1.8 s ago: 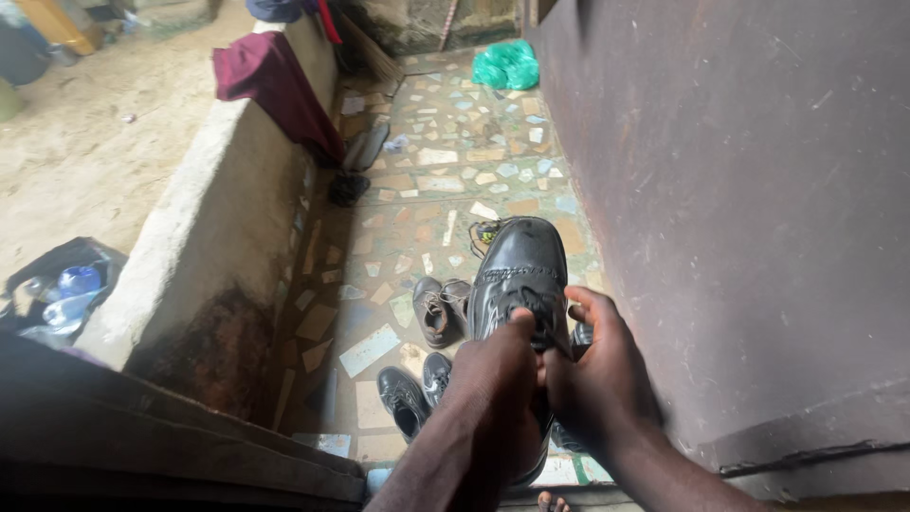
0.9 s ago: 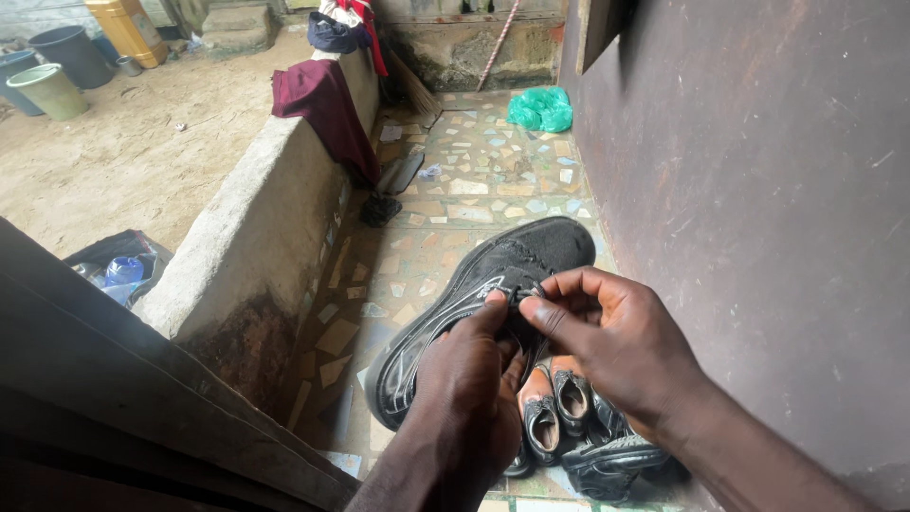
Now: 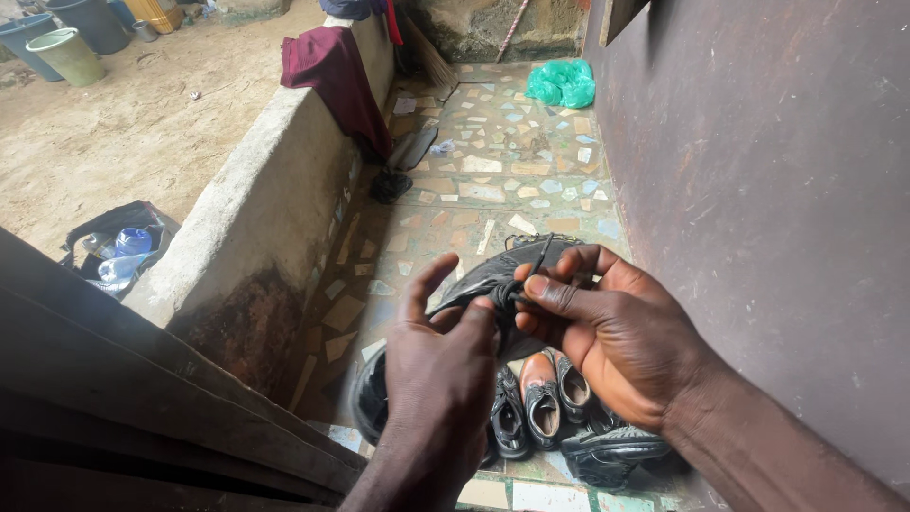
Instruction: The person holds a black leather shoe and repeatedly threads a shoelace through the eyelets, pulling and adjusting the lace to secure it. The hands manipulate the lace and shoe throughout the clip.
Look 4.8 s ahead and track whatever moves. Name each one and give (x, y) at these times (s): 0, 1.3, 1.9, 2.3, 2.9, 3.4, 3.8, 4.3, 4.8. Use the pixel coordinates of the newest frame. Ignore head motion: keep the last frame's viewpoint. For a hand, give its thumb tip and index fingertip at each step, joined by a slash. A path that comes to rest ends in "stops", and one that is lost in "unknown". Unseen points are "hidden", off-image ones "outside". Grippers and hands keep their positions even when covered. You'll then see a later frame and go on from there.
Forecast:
black leather shoe: (491, 310) (478, 343) (480, 359) (498, 371) (504, 364) (503, 357) (497, 358) (493, 358) (495, 371)
black shoelace: (529, 277) (500, 274) (510, 277) (512, 295) (506, 295) (498, 290) (501, 290) (498, 301) (497, 300)
left hand: (485, 299)/(455, 273) (506, 296)/(488, 309) (502, 293)/(485, 292) (524, 300)/(507, 304) (523, 309)/(500, 307) (515, 305)/(501, 308) (475, 299)/(467, 307) (478, 297)/(470, 305) (516, 309)/(486, 305)
right hand: (550, 285)/(563, 272) (508, 276)/(541, 286) (546, 243)/(532, 263) (534, 255)/(525, 292) (544, 283)/(538, 266) (518, 298)/(507, 291) (541, 267)/(536, 298) (530, 289)/(542, 303) (509, 294)/(507, 295)

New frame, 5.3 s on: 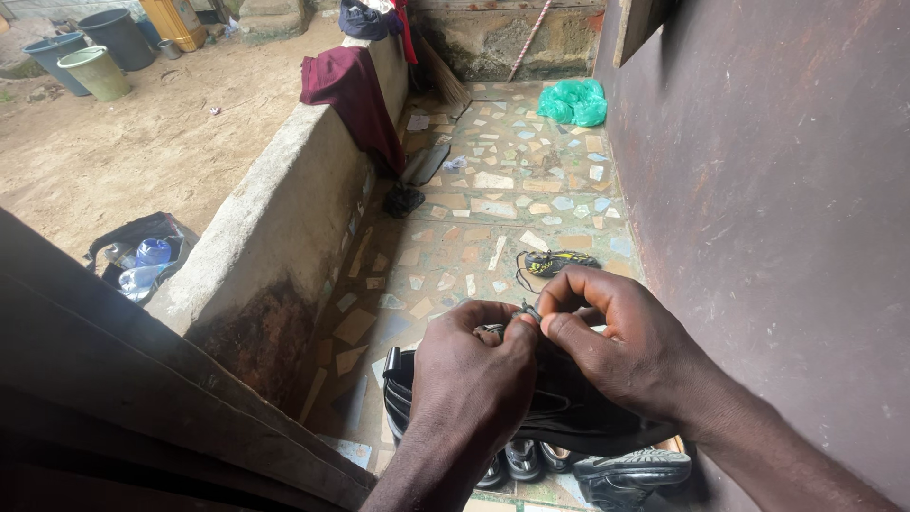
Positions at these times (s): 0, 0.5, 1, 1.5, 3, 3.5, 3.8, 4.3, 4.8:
black leather shoe: (535, 398) (511, 389) (516, 386) (521, 401) (534, 419) (531, 435) (525, 423) (537, 401) (546, 400)
black shoelace: (530, 313) (515, 328) (514, 332) (532, 342) (540, 354) (546, 361) (543, 372) (538, 350) (556, 348)
left hand: (530, 325)/(511, 331) (496, 329)/(484, 326) (500, 321)/(493, 329) (532, 344)/(520, 340) (534, 370)/(517, 350) (507, 387)/(510, 372) (503, 379)/(491, 368) (531, 370)/(519, 355) (549, 368)/(526, 339)
right hand: (550, 326)/(548, 327) (552, 347)/(551, 348) (550, 330)/(537, 345) (545, 331)/(541, 332) (544, 373)/(501, 341) (569, 370)/(571, 355) (583, 384)/(611, 387) (589, 341)/(595, 305) (564, 332)/(569, 342)

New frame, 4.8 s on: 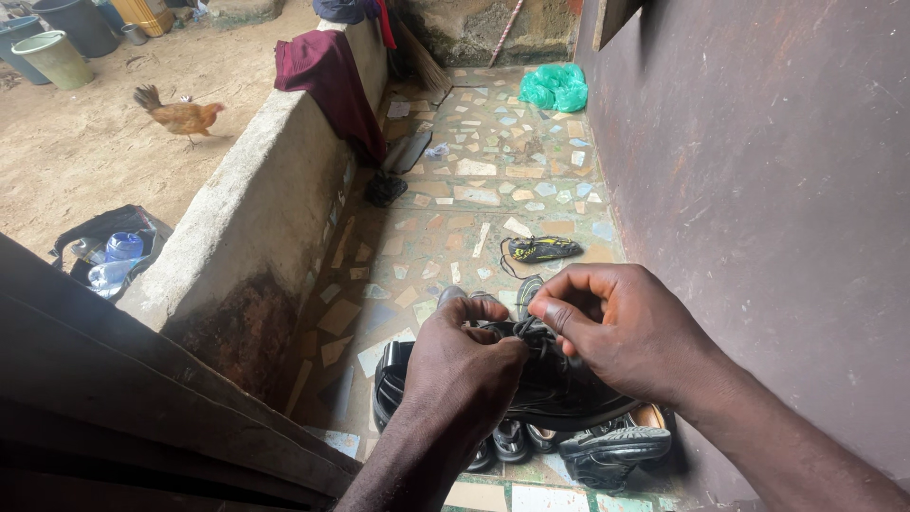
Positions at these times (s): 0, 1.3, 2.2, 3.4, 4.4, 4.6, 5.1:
black leather shoe: (520, 381) (513, 425) (465, 338) (482, 377) (483, 401) (491, 407) (507, 409)
black shoelace: (530, 330) (501, 366) (482, 323) (481, 346) (483, 349) (480, 350) (496, 345)
left hand: (523, 349)/(501, 322) (504, 394)/(496, 379) (447, 353)/(431, 344) (468, 364)/(470, 326) (472, 362)/(472, 333) (475, 358)/(471, 332) (503, 346)/(484, 340)
right hand: (538, 314)/(543, 323) (495, 363)/(486, 357) (532, 284)/(518, 310) (501, 361)/(500, 351) (480, 369)/(498, 360) (492, 374)/(506, 371) (496, 331)/(515, 366)

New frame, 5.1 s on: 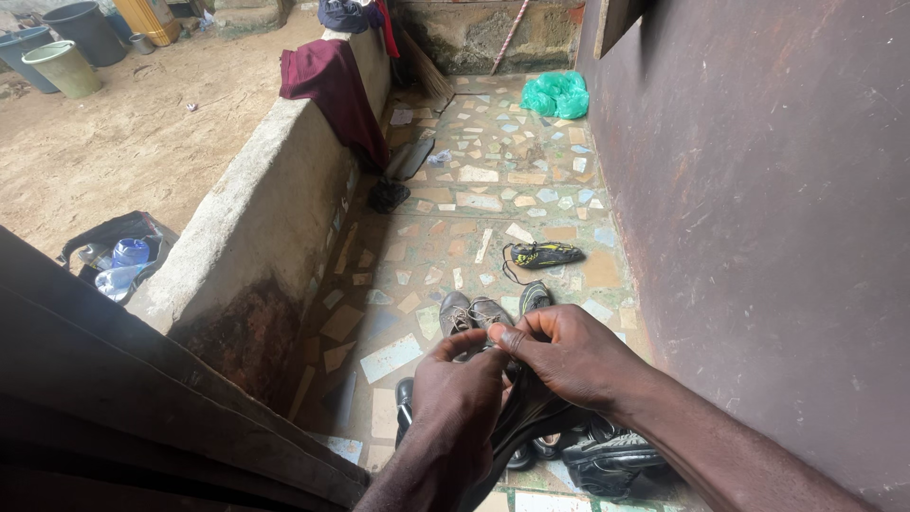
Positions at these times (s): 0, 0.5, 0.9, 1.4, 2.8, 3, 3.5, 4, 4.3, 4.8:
black leather shoe: (512, 412) (513, 410) (510, 398) (499, 413) (502, 365) (514, 371) (524, 380) (538, 378) (531, 386) (519, 390)
black shoelace: (500, 348) (496, 351) (506, 344) (544, 344) (481, 317) (511, 318) (522, 327) (544, 322) (543, 331) (531, 336)
left hand: (508, 350)/(488, 344) (508, 351)/(496, 348) (499, 349)/(482, 352) (461, 379)/(468, 374) (484, 338)/(466, 297) (490, 338)/(470, 300) (504, 341)/(480, 300) (505, 352)/(493, 337) (498, 357)/(491, 343) (478, 361)/(473, 354)
right hand: (501, 335)/(519, 370) (507, 355)/(514, 376) (526, 319)/(522, 340) (644, 232)/(635, 237) (502, 327)/(503, 324) (521, 308)/(524, 320) (533, 305)/(536, 296) (564, 264)/(551, 265) (566, 273)/(557, 277) (553, 312)/(539, 325)

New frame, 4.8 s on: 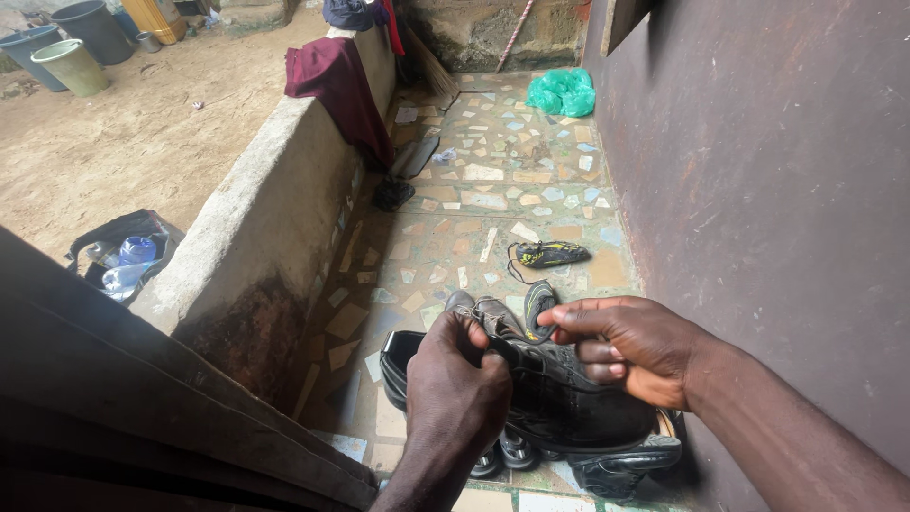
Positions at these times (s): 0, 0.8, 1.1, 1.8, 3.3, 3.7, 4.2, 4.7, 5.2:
black leather shoe: (526, 393) (515, 390) (510, 383) (525, 407) (496, 378) (494, 380) (501, 392) (493, 368) (484, 354)
black shoelace: (537, 338) (587, 315) (521, 321) (512, 314) (508, 315) (499, 321) (503, 347) (498, 340) (509, 334)
left hand: (484, 363)/(480, 356) (476, 367)/(463, 356) (495, 338)/(476, 338) (533, 369)/(541, 354) (503, 336)/(476, 317) (504, 333)/(470, 317) (502, 354)/(468, 341) (494, 344)/(464, 337) (477, 345)/(452, 338)
right hand: (561, 314)/(546, 327) (657, 229)/(645, 239) (553, 317)/(552, 303) (514, 303)/(512, 289) (526, 321)/(519, 309) (520, 325)/(515, 326) (517, 365)/(536, 359) (518, 347)/(535, 371) (548, 317)/(552, 342)

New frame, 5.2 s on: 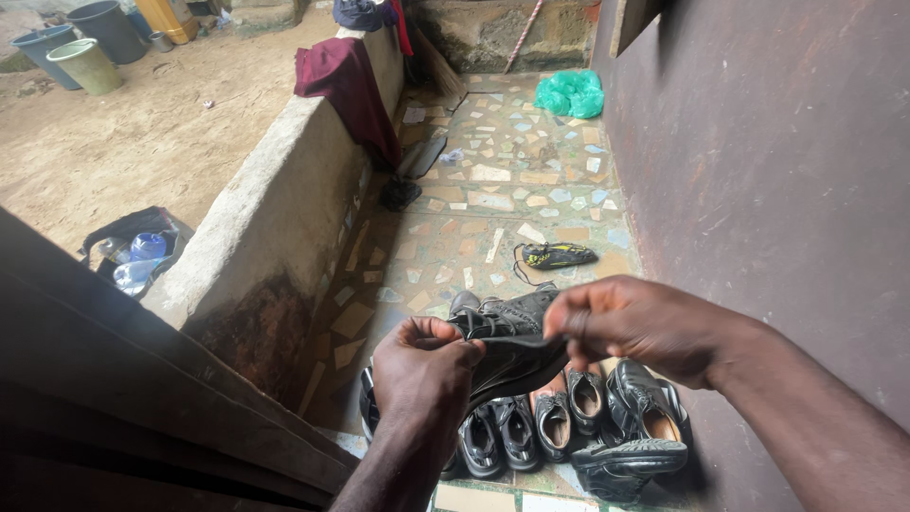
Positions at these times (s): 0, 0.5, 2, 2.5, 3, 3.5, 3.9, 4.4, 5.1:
black leather shoe: (486, 356) (490, 370) (491, 351) (496, 343) (499, 306) (478, 317) (497, 354) (504, 349) (499, 368)
black shoelace: (512, 336) (495, 333) (514, 326) (528, 315) (530, 277) (520, 298) (517, 329) (522, 327) (511, 323)
left hand: (480, 346)/(455, 339) (486, 345)/(463, 342) (482, 360)/(466, 340) (491, 319)/(476, 349) (490, 289)/(496, 285) (504, 288)/(472, 281) (494, 330)/(493, 328) (498, 322)/(495, 331) (488, 329)/(478, 331)
right hand: (552, 320)/(555, 345) (520, 352)/(531, 339) (517, 321)/(532, 338) (541, 299)/(544, 318) (546, 268)/(550, 272) (531, 293)/(536, 299) (517, 325)/(532, 345) (533, 304)/(535, 328) (501, 332)/(513, 324)

